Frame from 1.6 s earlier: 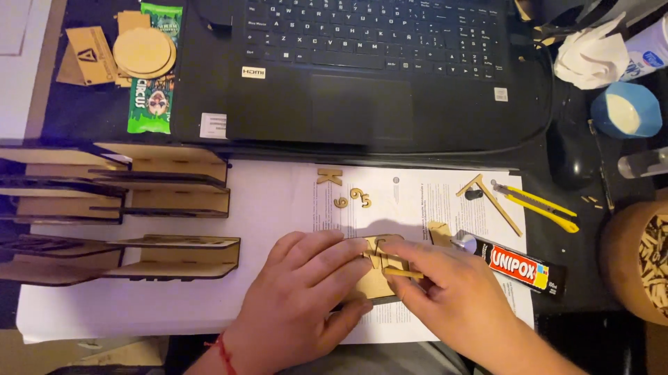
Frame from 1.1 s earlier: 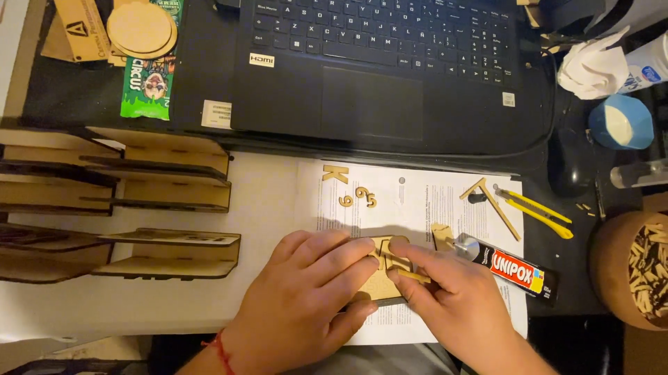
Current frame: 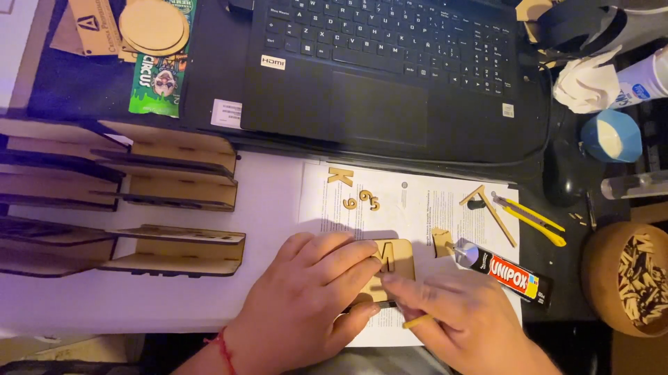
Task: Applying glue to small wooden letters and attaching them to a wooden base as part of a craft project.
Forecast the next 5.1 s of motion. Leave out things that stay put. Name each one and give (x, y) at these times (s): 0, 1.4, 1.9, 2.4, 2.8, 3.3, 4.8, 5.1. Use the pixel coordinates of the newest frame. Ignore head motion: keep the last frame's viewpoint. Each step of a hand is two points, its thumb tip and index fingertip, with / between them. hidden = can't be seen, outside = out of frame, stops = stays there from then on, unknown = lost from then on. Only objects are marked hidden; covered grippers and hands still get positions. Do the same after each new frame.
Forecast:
thin wooden glue applicator stick: (420, 321) hidden (439, 322) (415, 330) (416, 321) hidden hidden hidden
left hand: (376, 305)/(377, 265) (376, 316)/(376, 264) (385, 308)/(386, 278) (383, 305)/(388, 264) (386, 300)/(383, 264) (385, 300)/(373, 263) (367, 277)/(371, 276) (373, 280)/(370, 282)
right hand: (406, 305)/(386, 284) (464, 323)/(480, 341) (424, 300)/(416, 278) (413, 294)/(394, 273) (419, 290)/(392, 272) (425, 282)/(412, 275) (402, 314)/(397, 287) (400, 308)/(394, 276)

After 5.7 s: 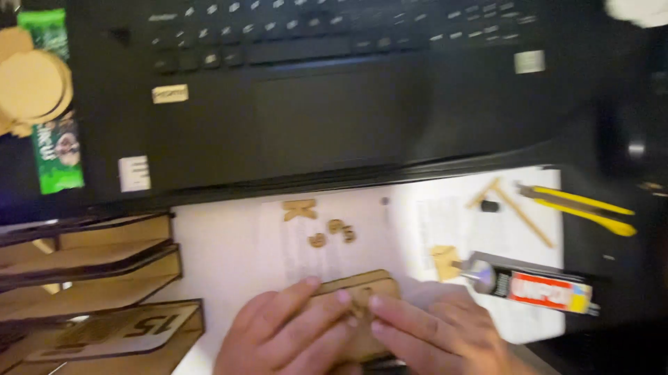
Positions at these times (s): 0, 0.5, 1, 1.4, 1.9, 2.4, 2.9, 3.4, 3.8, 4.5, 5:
wooden letter K: (300, 210) (300, 210) (300, 210) (300, 210) (300, 210) (300, 210) (301, 216) outside outside outside outside
thin wooden glue applicator stick: hidden (542, 235) (482, 251) (465, 263) (468, 270) outside outside outside outside outside outside
left hand: (366, 367)/(354, 316) outside (529, 370)/(558, 290) (533, 374)/(559, 291) outside/(562, 295) (282, 311)/(305, 265) (290, 227)/(286, 231) outside outside outside outside
right hand: (404, 352)/(377, 330) (588, 287)/(552, 298) (541, 255)/(486, 235) (513, 254)/(477, 245) (533, 263)/(483, 258) outside outside outside outside outside outside

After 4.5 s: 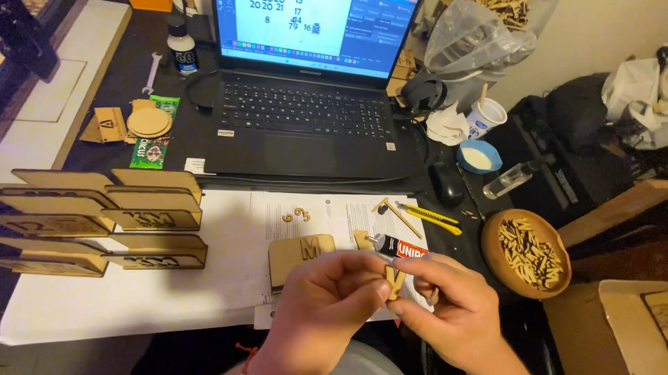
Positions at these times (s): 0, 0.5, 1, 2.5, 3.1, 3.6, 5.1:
wooden letter K: (394, 281) (390, 289) (383, 280) (339, 294) (325, 300) (326, 303) (325, 306)
thin wooden glue applicator stick: (433, 296) (449, 296) (423, 288) (383, 278) (395, 288) (367, 300) (369, 306)
left hand: (385, 289)/(387, 268) (364, 282)/(387, 284) (378, 294)/(382, 268) (329, 323)/(330, 280) (313, 334)/(315, 282) (317, 323)/(320, 314) (314, 327)/(317, 305)
right hand: (390, 301)/(398, 265) (412, 291)/(411, 282) (390, 293)/(399, 302) (382, 291)/(371, 281) (394, 295)/(399, 280) (372, 308)/(377, 302) (382, 308)/(375, 301)

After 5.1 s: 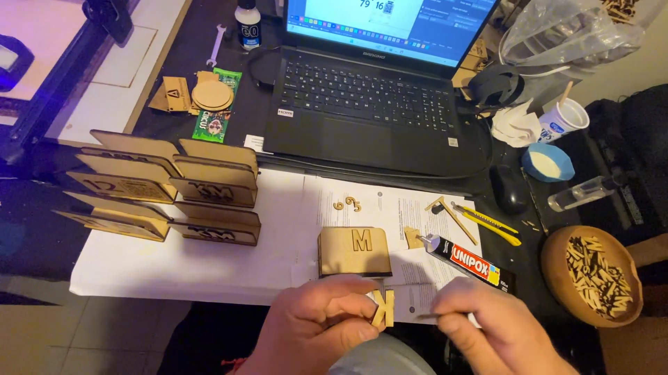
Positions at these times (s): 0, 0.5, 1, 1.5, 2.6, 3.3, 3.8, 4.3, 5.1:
wooden letter K: (383, 309) (393, 315) (388, 305) (384, 308) (390, 316) (393, 334) (395, 337) (391, 334) (390, 340)
thin wooden glue applicator stick: (430, 316) (401, 295) (395, 304) (406, 321) (401, 333) (403, 325) (401, 322) (405, 315) (403, 329)
left hand: (373, 330)/(377, 308) (384, 342)/(384, 296) (389, 332)/(388, 319) (379, 335)/(369, 292) (383, 344)/(372, 304) (380, 354)/(381, 311) (384, 359)/(384, 320) (381, 357)/(383, 323) (378, 360)/(380, 321)
right hand: (446, 321)/(436, 312) (411, 303)/(405, 293) (410, 317)/(409, 308) (424, 330)/(420, 320) (420, 340)/(419, 330) (438, 332)/(426, 320) (436, 333)/(425, 321) (437, 331)/(427, 311) (425, 334)/(418, 320)

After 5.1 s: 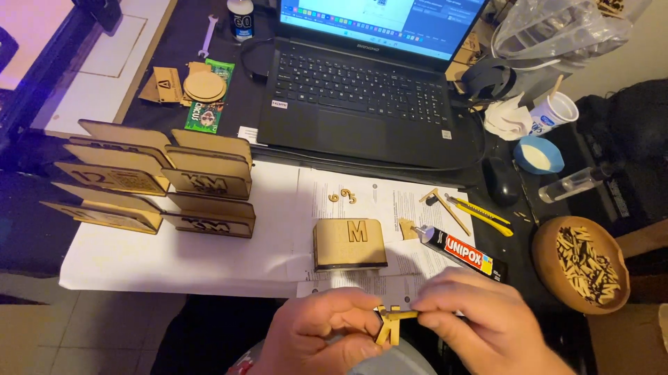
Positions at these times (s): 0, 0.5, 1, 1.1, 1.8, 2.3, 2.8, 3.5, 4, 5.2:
wooden letter K: (389, 326) (388, 327) (389, 328) (389, 328) (382, 310) (378, 303) (344, 245) (350, 230) (355, 227) (343, 222)
thin wooden glue applicator stick: (402, 315) (415, 315) (410, 318) (419, 304) (411, 294) (388, 330) (421, 264) (398, 261) (403, 265) (358, 256)
left hand: (378, 345)/(378, 308) (379, 346)/(383, 334) (385, 348)/(384, 337) (379, 345)/(380, 332) (374, 331)/(370, 289) (369, 325)/(365, 284) (343, 261)/(338, 233) (351, 240)/(351, 225) (359, 234)/(354, 222) (342, 226)/(338, 217)
right hand: (424, 319)/(416, 306) (444, 325)/(436, 306) (436, 324)/(426, 304) (442, 306)/(433, 294) (425, 294)/(413, 288) (400, 328)/(392, 321) (432, 267)/(423, 266) (410, 264)/(403, 265) (412, 265)/(406, 263) (360, 249)/(350, 242)

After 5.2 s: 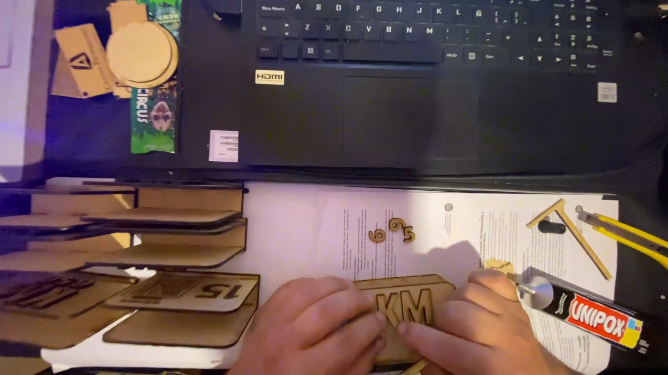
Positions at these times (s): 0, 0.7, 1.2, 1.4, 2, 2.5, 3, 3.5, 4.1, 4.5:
thin wooden glue applicator stick: (414, 368) (414, 352) (413, 341) (414, 342) hidden hidden hidden hidden (426, 344) (425, 344)
left hand: (388, 345)/(381, 320) (387, 335)/(382, 309) (389, 312)/(383, 298) (389, 312)/(384, 298) (364, 311)/(374, 278) (382, 302)/(384, 289) (383, 306)/(383, 292) (376, 300)/(378, 291) (380, 290)/(380, 290) (379, 290)/(378, 289)
right hand: (418, 358)/(402, 326) (410, 330)/(408, 306) (406, 322)/(396, 296) (406, 324)/(397, 296) (428, 311)/(430, 301) (401, 319)/(406, 299) (398, 321)/(401, 298) (407, 310)/(401, 298) (401, 317)/(401, 301) (400, 318)/(398, 302)

